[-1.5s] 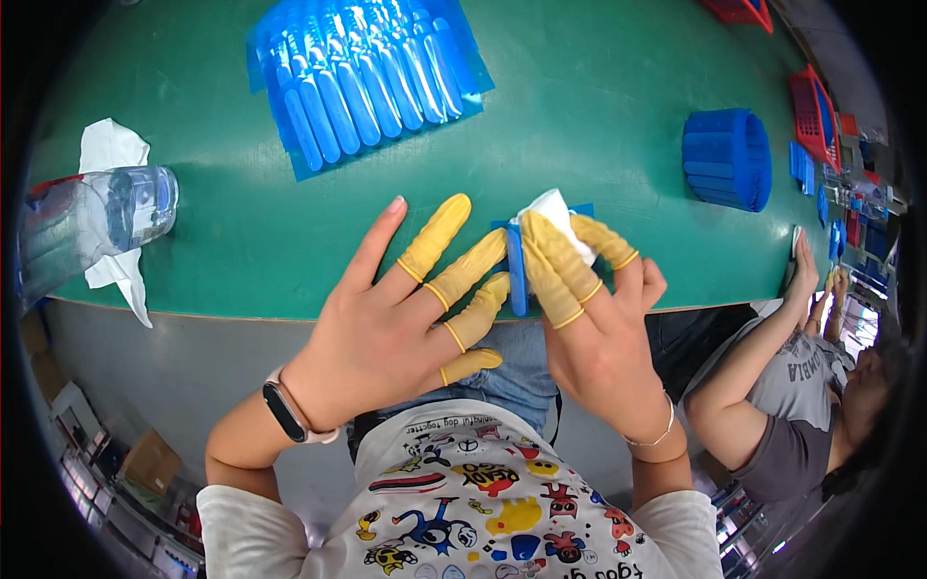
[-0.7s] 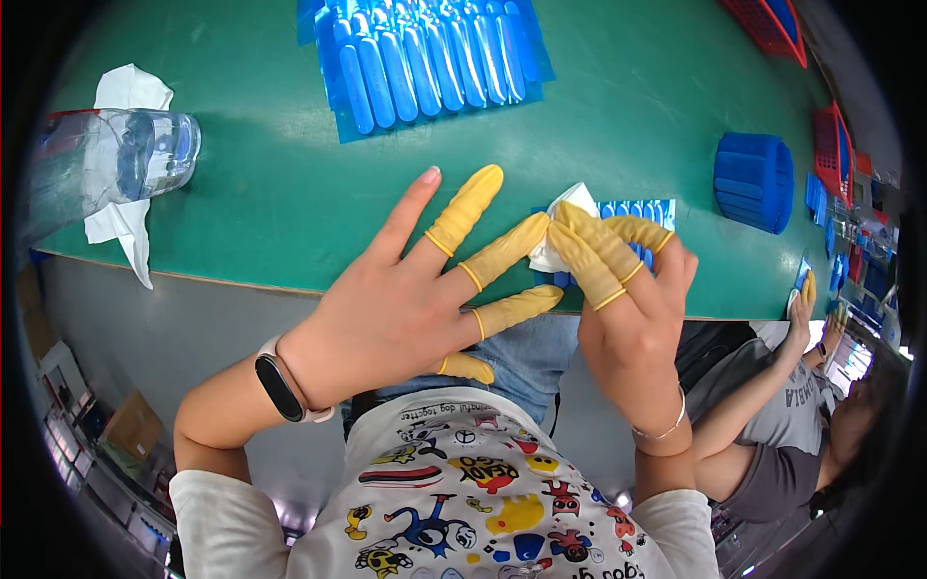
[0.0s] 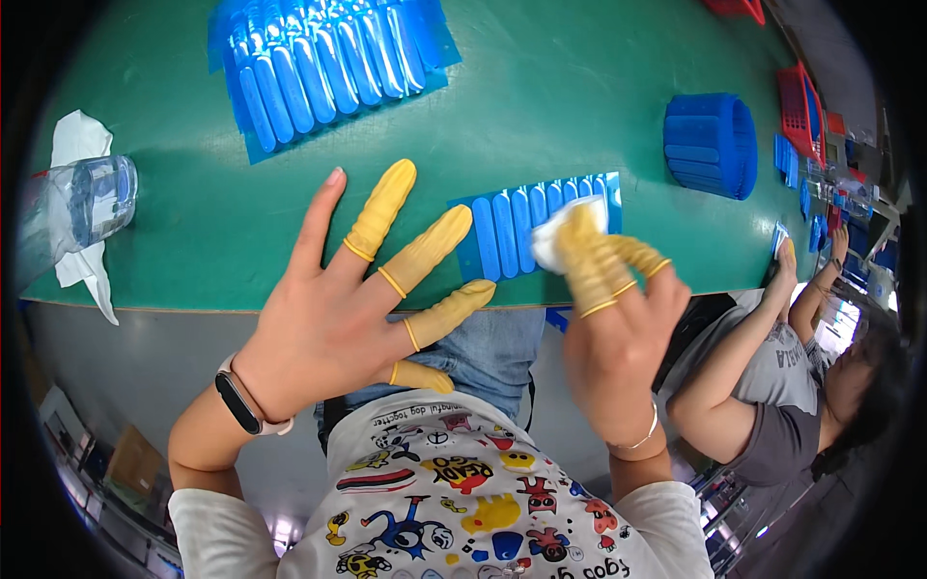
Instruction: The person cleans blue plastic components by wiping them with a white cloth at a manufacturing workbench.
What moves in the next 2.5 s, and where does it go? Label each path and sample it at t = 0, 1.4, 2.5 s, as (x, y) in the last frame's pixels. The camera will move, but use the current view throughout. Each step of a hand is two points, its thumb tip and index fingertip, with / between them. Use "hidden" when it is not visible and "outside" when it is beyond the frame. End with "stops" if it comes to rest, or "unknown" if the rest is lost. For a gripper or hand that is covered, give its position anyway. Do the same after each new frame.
white wiping cloth: (565, 234) (645, 293) (613, 331)
left hand: (426, 378)/(469, 291) (500, 278)/(517, 167) (600, 275)/(642, 260)
right hand: (575, 304)/(568, 243) (641, 319)/(664, 296) (611, 346)/(632, 342)

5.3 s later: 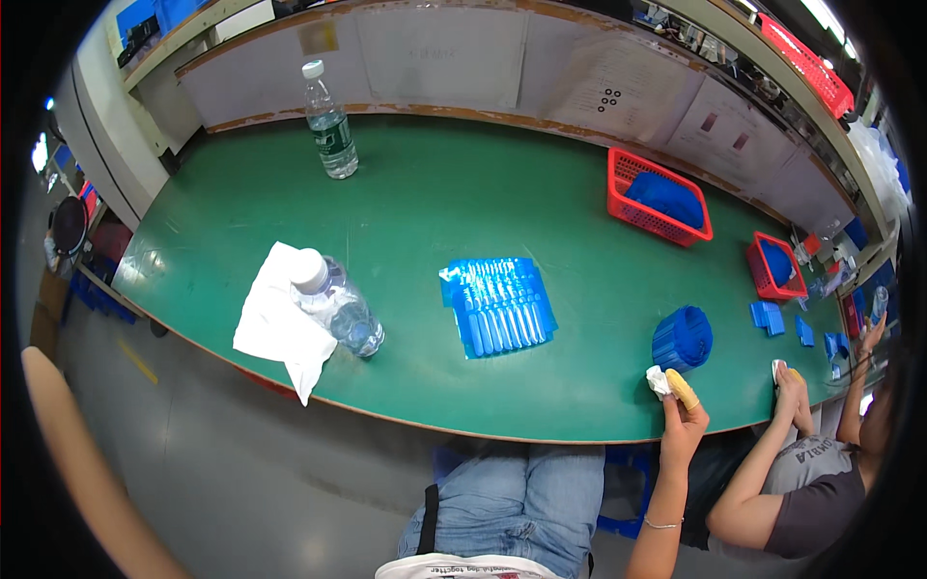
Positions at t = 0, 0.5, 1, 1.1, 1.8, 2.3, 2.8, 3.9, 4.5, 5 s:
white wiping cloth: (658, 381) (662, 379) (641, 371) (636, 368) (610, 366) (592, 368) (577, 362) (582, 358) stops
clear bottle with white cap: (340, 307) (340, 307) (342, 286) (371, 302) (541, 384) (518, 371) (520, 359) (512, 354) stops
right hand: (666, 394)/(669, 375) (669, 394)/(674, 376) (658, 377)/(650, 359) (657, 376)/(645, 355) (629, 375)/(612, 358) (609, 374)/(588, 358) (595, 369)/(571, 353) (600, 366)/(577, 349) stops

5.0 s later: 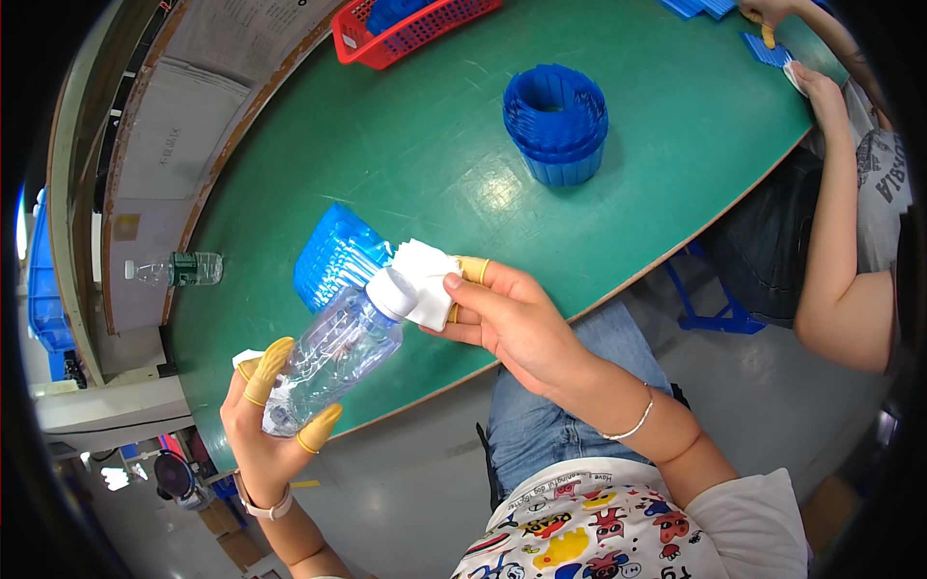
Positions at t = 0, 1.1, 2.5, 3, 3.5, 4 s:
white wiping cloth: (424, 281) (430, 270) (518, 268) (592, 247) (630, 245) (643, 259)
clear bottle with white cap: (335, 355) (344, 352) (255, 362) stops
blue ribbed plastic strip: hidden hidden hidden (358, 291) (354, 306) (340, 319)
left hand: (334, 411)/(287, 347) (338, 404)/(293, 348) (275, 363)/(240, 378) (367, 325)/(338, 304) (368, 319)/(330, 310) (340, 319)/(323, 311)
right hand: (447, 275)/(418, 274) (456, 263)/(427, 253) (544, 268)/(525, 240) (626, 241)/(598, 220) (661, 245)/(633, 221) (674, 256)/(647, 229)

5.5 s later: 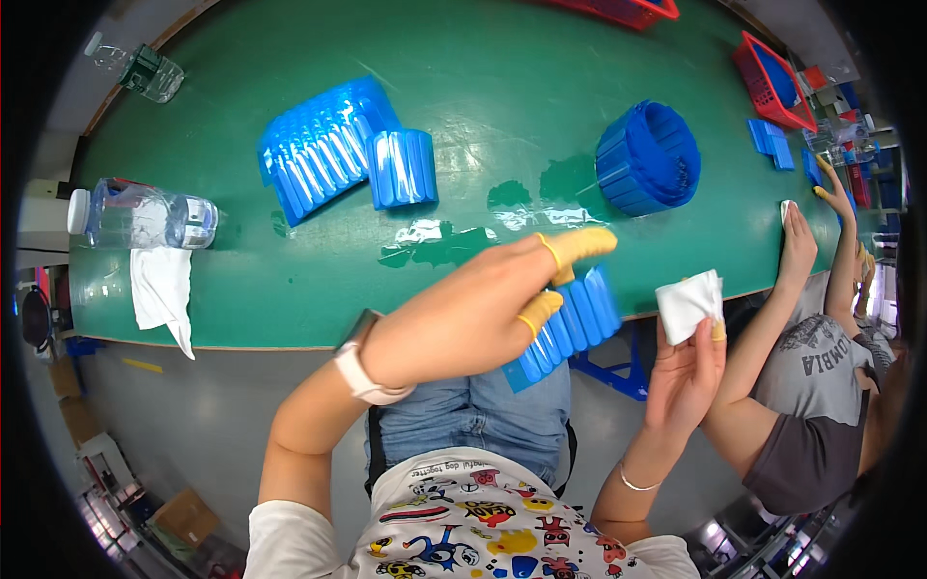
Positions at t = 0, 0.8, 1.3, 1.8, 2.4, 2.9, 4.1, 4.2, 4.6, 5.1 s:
white wiping cloth: (690, 305) (574, 279) (540, 349) (578, 292) (557, 314) (550, 344) (544, 308) (632, 315) (708, 303) (708, 199)
blue ribbed plastic strip: (565, 324) (555, 307) (555, 305) (562, 312) (565, 303) (568, 298) (553, 299) (589, 339) (676, 375) (639, 234)
left hand: (549, 302)/(592, 231) (506, 359)/(517, 377) (521, 359)/(543, 371) (530, 353)/(557, 358) (526, 365)/(550, 352) (523, 365)/(546, 363) (523, 371)/(538, 367) (530, 395)/(547, 380) (607, 413)/(637, 396) (586, 235)/(577, 211)
right hand: (708, 324)/(704, 289) (594, 318)/(575, 286) (572, 348)/(557, 323) (593, 338)/(575, 304) (588, 350)/(564, 322) (573, 378)/(541, 364) (594, 338)/(571, 329) (639, 337)/(642, 318) (700, 316)/(711, 269) (729, 211)/(739, 175)

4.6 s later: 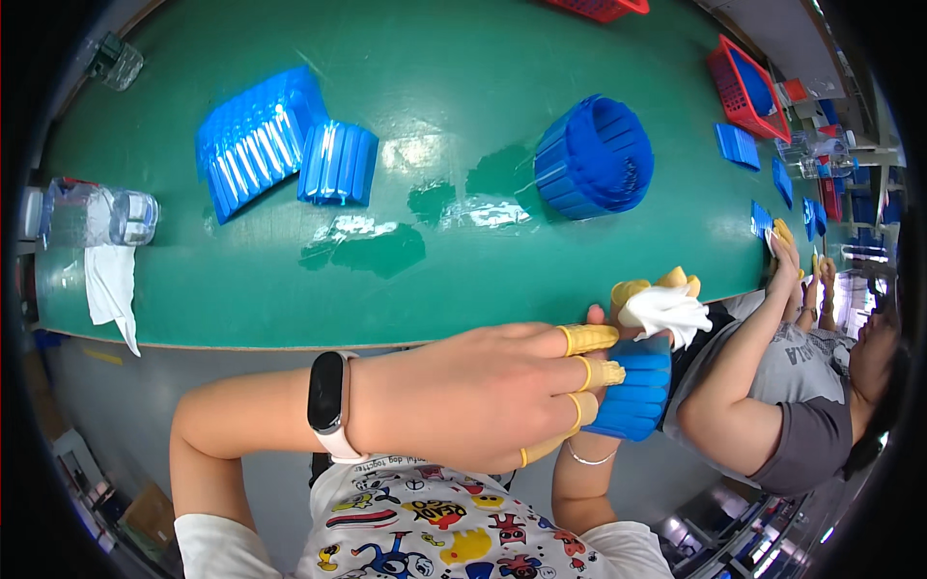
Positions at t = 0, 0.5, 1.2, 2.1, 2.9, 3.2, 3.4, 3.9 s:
white wiping cloth: (665, 313) (670, 205) (714, 211) (718, 233) (684, 283) (698, 304) (650, 301) (505, 292)
blue ribbed plastic strip: (627, 388) (593, 238) (622, 222) hidden hidden hidden hidden hidden
blue ribbed plastic strip: (338, 164) (338, 164) (338, 164) (338, 164) (376, 185) (549, 279) (535, 277) (541, 266)
roll of blue plastic strips: (594, 158) (594, 158) (615, 152) (619, 77) stops
left hand: (550, 427)/(583, 411) (532, 237)/(522, 212) (543, 249)/(579, 214) (604, 99)/(613, 56) (395, 203)/(368, 176) (553, 263)/(532, 239) (522, 265)/(500, 225) (470, 320)/(479, 260)
right hand: (656, 327)/(670, 278) (693, 218)/(706, 181) (730, 234)/(751, 203) (731, 253)/(749, 227) (699, 300)/(716, 269) (690, 322)/(711, 294) (540, 332)/(525, 312) (518, 343)/(491, 312)

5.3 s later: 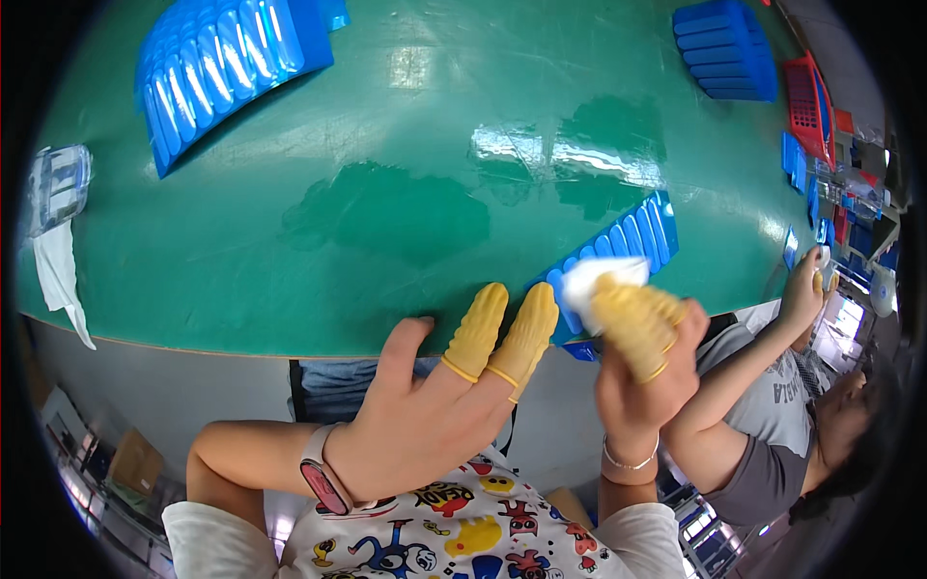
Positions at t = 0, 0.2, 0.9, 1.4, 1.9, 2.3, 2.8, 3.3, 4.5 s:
white wiping cloth: (600, 287) (583, 313) (562, 295) (634, 264) (557, 305) (628, 245) (584, 300) (608, 399) (478, 275)
blue ribbed plastic strip: (605, 258) (606, 264) (597, 270) (595, 296) (595, 278) (567, 303) (566, 282) (579, 270) (373, 328)
left hand: (480, 381)/(521, 329) (466, 387)/(507, 336) (448, 394)/(488, 350) (458, 401)/(495, 360) (438, 405)/(477, 363) (419, 408)/(462, 366) (430, 394)/(471, 351) (506, 360)/(543, 349) (313, 408)/(279, 386)
right hand: (611, 333)/(603, 298) (591, 359)/(572, 344) (574, 346)/(560, 324) (602, 322)/(601, 298) (585, 357)/(558, 342) (601, 310)/(596, 299) (591, 350)/(589, 338) (658, 356)/(693, 298) (465, 267)/(454, 259)

